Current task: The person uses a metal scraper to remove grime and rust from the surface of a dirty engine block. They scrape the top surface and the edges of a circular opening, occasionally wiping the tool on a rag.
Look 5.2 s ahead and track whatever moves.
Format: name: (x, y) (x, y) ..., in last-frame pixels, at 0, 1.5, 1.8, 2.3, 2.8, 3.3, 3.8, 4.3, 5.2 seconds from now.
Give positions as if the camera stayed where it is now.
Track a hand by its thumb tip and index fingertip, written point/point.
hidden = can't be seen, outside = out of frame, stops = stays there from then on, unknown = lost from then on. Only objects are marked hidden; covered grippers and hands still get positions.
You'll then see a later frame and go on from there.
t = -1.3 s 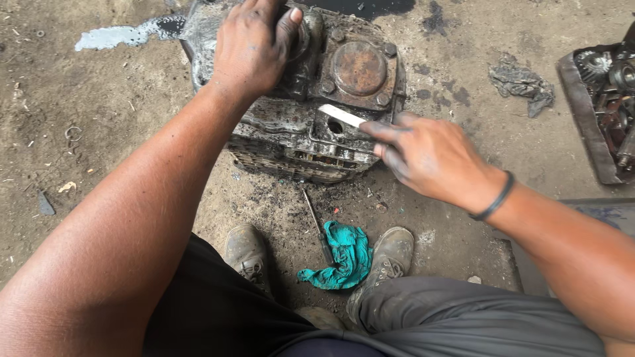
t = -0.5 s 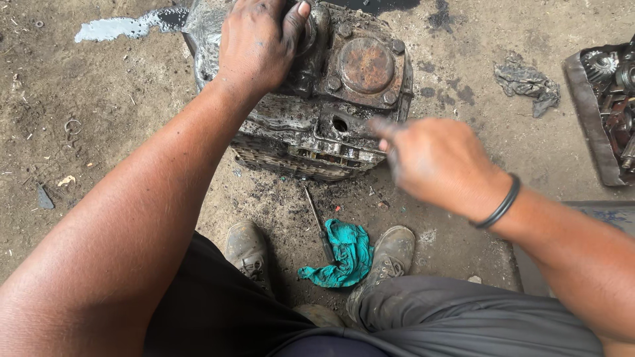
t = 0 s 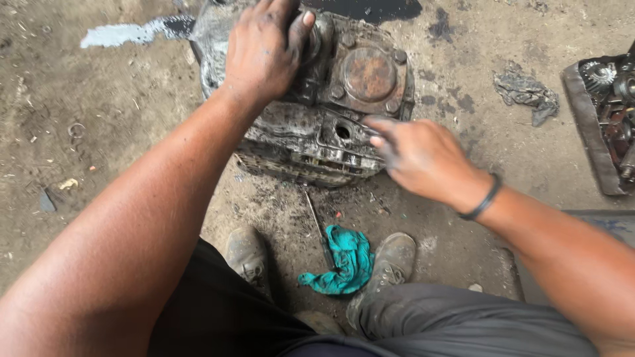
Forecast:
metal scraper knife with dark handle: (365, 121) (406, 141) (405, 150) (410, 152) (413, 139) (410, 136) (395, 134) (408, 131) (399, 126)
left hand: (307, 16)/(296, 1) (318, 44)/(306, 18) (390, 191)/(372, 127) (395, 185)/(375, 118) (395, 179)/(396, 144) (400, 184)/(406, 152) (384, 136)/(352, 113) (408, 141)/(371, 115) (398, 139)/(372, 115)
right hand: (377, 138)/(371, 122) (420, 162)/(419, 145) (409, 174)/(408, 167) (409, 166)/(412, 151) (422, 152)/(429, 145) (420, 153)/(417, 134) (399, 143)/(403, 124) (421, 151)/(408, 124) (425, 155)/(408, 126)

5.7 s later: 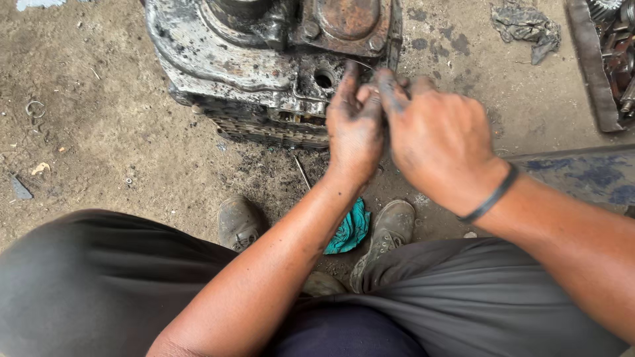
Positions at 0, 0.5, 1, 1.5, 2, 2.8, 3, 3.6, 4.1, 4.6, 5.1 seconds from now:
metal scraper knife with dark handle: (378, 73) (382, 73) (395, 84) (387, 85) (384, 81) (372, 82) (368, 77) (371, 73) (358, 72) (370, 78) (370, 83)
left hand: (380, 98)/(348, 68) (388, 93)/(354, 60) (388, 87)/(347, 66) (382, 87)/(343, 66) (377, 86)/(338, 62) (370, 91)/(337, 60) (369, 87)/(334, 63) (370, 92)/(341, 63) (358, 87)/(328, 65) (366, 82)/(328, 51) (362, 84)/(331, 58)
right hand: (400, 106)/(387, 69) (403, 101)/(389, 71) (412, 109)/(398, 79) (402, 104)/(392, 79) (395, 104)/(389, 75) (392, 110)/(376, 73) (390, 108)/(374, 71) (392, 113)/(375, 69) (385, 105)/(364, 70) (374, 98)/(365, 71) (377, 107)/(365, 82)

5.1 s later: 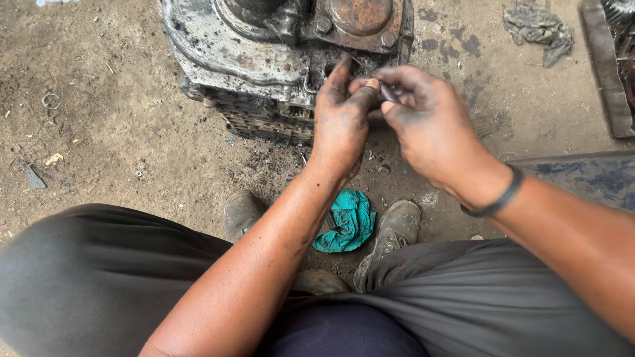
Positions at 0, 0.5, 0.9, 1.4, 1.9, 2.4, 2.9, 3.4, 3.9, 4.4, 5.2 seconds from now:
metal scraper knife with dark handle: (380, 85) (387, 81) (385, 87) (390, 93) (392, 95) (400, 96) (392, 99) (398, 114) (397, 118) (406, 106) (411, 107)
left hand: (372, 86)/(342, 59) (380, 83)/(353, 57) (380, 83)/(349, 60) (385, 91)/(360, 62) (388, 91)/(364, 62) (397, 94)/(377, 62) (393, 77)/(391, 87) (388, 70)/(383, 94) (382, 75)/(375, 98) (398, 69)/(398, 98) (405, 76)/(389, 68)
right hand: (387, 109)/(375, 84) (389, 102)/(381, 70) (392, 111)/(382, 77) (402, 115)/(394, 85) (399, 120)/(393, 84) (406, 128)/(402, 91) (398, 138)/(405, 88) (391, 131)/(400, 96) (397, 127)/(405, 110) (422, 141)/(415, 106) (414, 147)/(417, 115)

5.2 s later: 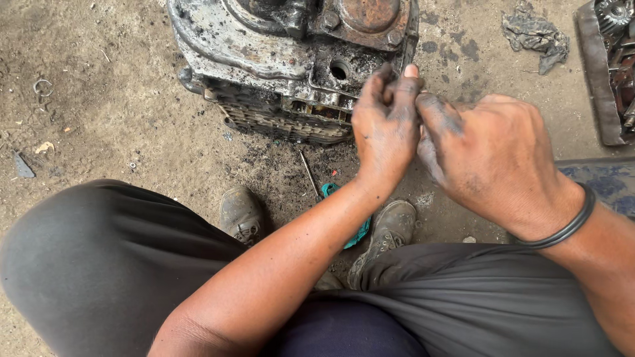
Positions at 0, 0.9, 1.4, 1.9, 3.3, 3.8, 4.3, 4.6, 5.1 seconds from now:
metal scraper knife with dark handle: (417, 102) (421, 77) (430, 68) (419, 62) (424, 82) (396, 70) (400, 62) (384, 63) (393, 54)
left hand: (411, 72)/(394, 65) (437, 98)/(384, 67) (441, 89)/(396, 67) (429, 77)/(388, 60) (411, 79)/(428, 90) (384, 74)/(368, 71) (394, 73)/(355, 45) (379, 65)/(345, 40) (398, 73)/(342, 48)
right hand: (420, 141)/(424, 109) (447, 104)/(446, 75) (459, 93)/(457, 62) (453, 87)/(451, 52) (468, 98)/(468, 71) (434, 102)/(442, 73) (413, 93)/(410, 70) (402, 96)/(390, 68) (422, 76)/(410, 51)

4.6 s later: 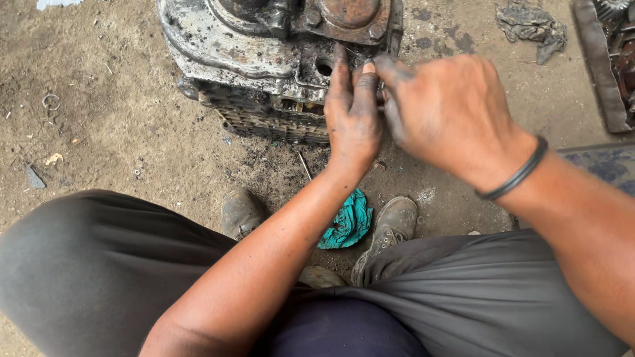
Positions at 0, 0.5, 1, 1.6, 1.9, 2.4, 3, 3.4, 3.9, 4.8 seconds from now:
metal scraper knife with dark handle: (375, 62) (385, 54) (369, 54) (361, 61) (359, 63) (370, 65) (372, 73) (381, 80) (374, 69) (367, 75)
left hand: (371, 65)/(337, 41) (390, 72)/(335, 50) (374, 69)/(328, 46) (360, 77)/(335, 56) (352, 74)/(340, 57) (366, 75)/(348, 55) (369, 84)/(360, 54) (382, 98)/(346, 65) (374, 83)/(338, 60) (364, 83)/(330, 65)
right hand: (393, 94)/(380, 67) (414, 74)/(402, 50) (396, 84)/(387, 57) (374, 74)/(387, 78) (372, 75)/(381, 74) (375, 71)/(391, 78) (396, 107)/(385, 71) (402, 116)/(384, 77) (411, 102)/(383, 63) (386, 91)/(378, 72)

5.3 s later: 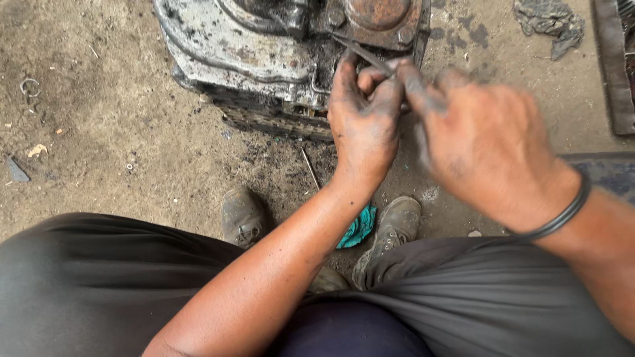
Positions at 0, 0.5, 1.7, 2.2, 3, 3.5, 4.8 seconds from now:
metal scraper knife with dark handle: (391, 72) (392, 79) (376, 68) (361, 69) (374, 68) (365, 66) (368, 71)
left hand: (391, 80)/(366, 45) (383, 83)/(389, 68) (377, 72)/(345, 46) (358, 71)/(331, 50) (370, 74)/(343, 48) (360, 68)/(341, 44) (370, 76)/(340, 43)
right hand: (426, 112)/(408, 65) (423, 111)/(413, 88) (400, 99)/(408, 89) (383, 94)/(391, 85) (394, 102)/(395, 73) (383, 96)/(388, 86) (385, 105)/(387, 83)

